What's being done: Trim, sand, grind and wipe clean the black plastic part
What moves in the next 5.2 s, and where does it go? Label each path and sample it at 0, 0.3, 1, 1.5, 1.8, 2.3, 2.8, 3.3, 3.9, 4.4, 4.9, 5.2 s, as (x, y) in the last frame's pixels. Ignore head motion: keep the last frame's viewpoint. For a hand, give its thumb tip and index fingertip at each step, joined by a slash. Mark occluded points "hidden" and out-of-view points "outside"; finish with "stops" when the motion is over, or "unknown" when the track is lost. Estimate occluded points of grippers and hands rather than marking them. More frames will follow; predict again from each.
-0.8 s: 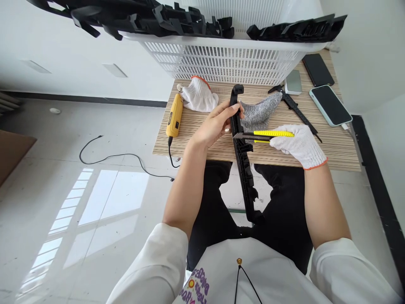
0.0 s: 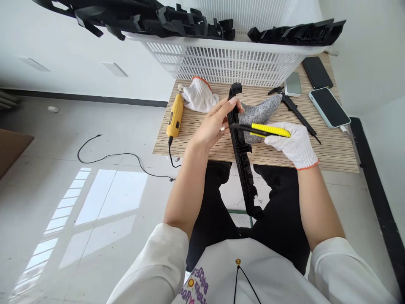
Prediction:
long black plastic part: (242, 152) (240, 153) (239, 154) (239, 154) (236, 153) (236, 152) (240, 150) (239, 147) (238, 144) (239, 146) (238, 145) (237, 140)
yellow utility knife: (261, 130) (260, 132) (258, 137) (261, 130) (260, 137) (259, 132) (265, 132) (274, 140) (270, 139) (268, 138) (271, 132) (272, 134)
left hand: (237, 95)/(239, 105) (234, 98)/(235, 102) (231, 95)/(233, 94) (228, 97)/(232, 95) (227, 94)/(230, 93) (225, 90)/(230, 92) (230, 94)/(234, 95) (232, 92)/(233, 97) (236, 105)/(239, 103) (241, 108)/(243, 98) (237, 105)/(243, 103) (233, 98)/(238, 97)

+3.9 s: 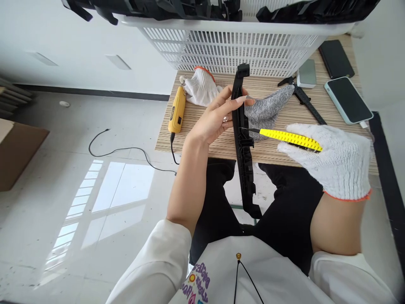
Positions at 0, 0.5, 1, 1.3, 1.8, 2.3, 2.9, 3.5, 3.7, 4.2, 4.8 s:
long black plastic part: (244, 143) (244, 144) (244, 144) (243, 138) (240, 135) (242, 135) (238, 128) (238, 125) (238, 127) (241, 128) (243, 125)
yellow utility knife: (280, 138) (277, 137) (281, 130) (281, 132) (275, 133) (281, 125) (268, 136) (273, 127) (275, 124) (276, 121) (269, 132)
left hand: (243, 99)/(246, 96) (248, 102)/(250, 91) (243, 99)/(250, 96) (239, 91)/(245, 89) (228, 84)/(238, 83) (251, 128)/(247, 98) (249, 105)/(248, 101) (245, 106)/(250, 99) (250, 114)/(251, 102) (253, 143)/(251, 125) (254, 136)/(253, 132)
right hand: (280, 143)/(290, 125) (279, 144)/(286, 126) (279, 141)/(284, 124) (279, 143)/(283, 126) (274, 143)/(277, 132) (282, 133)/(285, 130) (269, 144)/(271, 137) unknown

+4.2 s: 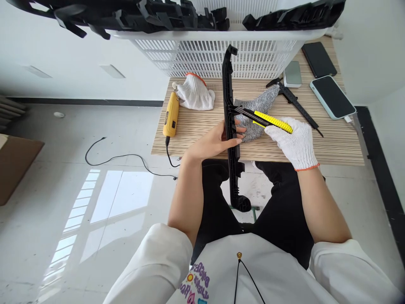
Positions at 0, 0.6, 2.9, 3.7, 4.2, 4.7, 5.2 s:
long black plastic part: (231, 128) (232, 125) (250, 73) (254, 65) (260, 54) (250, 42) (213, 44)
yellow utility knife: (264, 120) (259, 130) (275, 117) (266, 119) (278, 105) (267, 121) (265, 120)
left hand: (243, 141)/(241, 124) (243, 135)/(243, 131) (243, 114)/(251, 120) (242, 118)/(242, 106) (248, 146)/(256, 121) (237, 119)/(244, 115) (241, 131)/(243, 120)
right hand: (265, 127)/(268, 125) (261, 134)/(264, 130) (274, 125)/(274, 116) (268, 127)/(271, 119) (276, 118)/(279, 117) (269, 129)/(272, 122) (266, 130)/(270, 125)

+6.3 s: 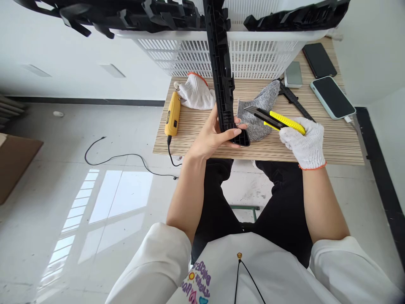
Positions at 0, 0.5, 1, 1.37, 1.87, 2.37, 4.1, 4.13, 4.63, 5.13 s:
long black plastic part: (219, 46) (222, 43) (226, 34) (229, 34) (227, 30) (227, 33) (232, 30) (231, 35) (237, 32) (237, 23)
yellow utility knife: (267, 124) (266, 127) (273, 123) (267, 128) (262, 133) (308, 99) (291, 117) stops
grey-green sanding block: (293, 74) (293, 74) (293, 74) (293, 74) (293, 74) (293, 74) (293, 74) (297, 72) (323, 60) (315, 89)
left hand: (240, 131)/(234, 107) (246, 134)/(242, 115) (244, 131)/(231, 102) (248, 141)/(235, 104) (246, 137)/(233, 112) (212, 98)/(235, 117) (219, 103)/(235, 122) (221, 103)/(236, 121) (220, 99)/(239, 109) (222, 102)/(240, 110)

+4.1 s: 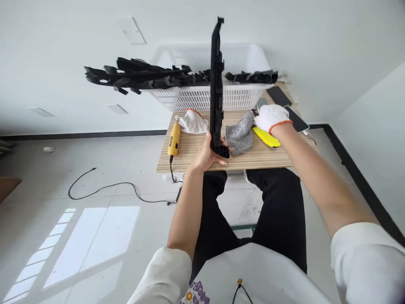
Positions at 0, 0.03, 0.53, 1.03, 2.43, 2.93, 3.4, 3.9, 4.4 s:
long black plastic part: (216, 89) (216, 91) (219, 89) (219, 85) (205, 87) (212, 85) (220, 83) (230, 80) hidden
grey-green sanding block: (261, 105) (262, 106) (276, 98) (265, 117) (229, 150) (229, 150) (230, 148) (232, 146) (239, 144)
left hand: (211, 128)/(224, 140) (212, 129)/(225, 140) (211, 126)/(225, 131) (213, 127)/(227, 132) unknown

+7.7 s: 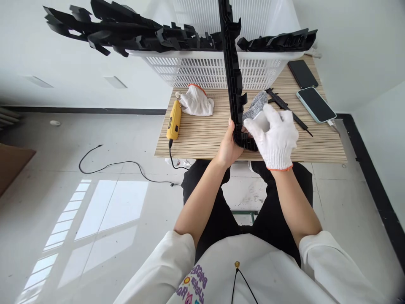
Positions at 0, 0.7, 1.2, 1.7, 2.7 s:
grey-green sanding block: (260, 123) (249, 120) (246, 143) (244, 143) (241, 143)
right hand: (243, 122)/(255, 114) (255, 102)/(250, 103) (240, 148)/(245, 122) (236, 148)/(243, 124) (236, 145)/(243, 118)

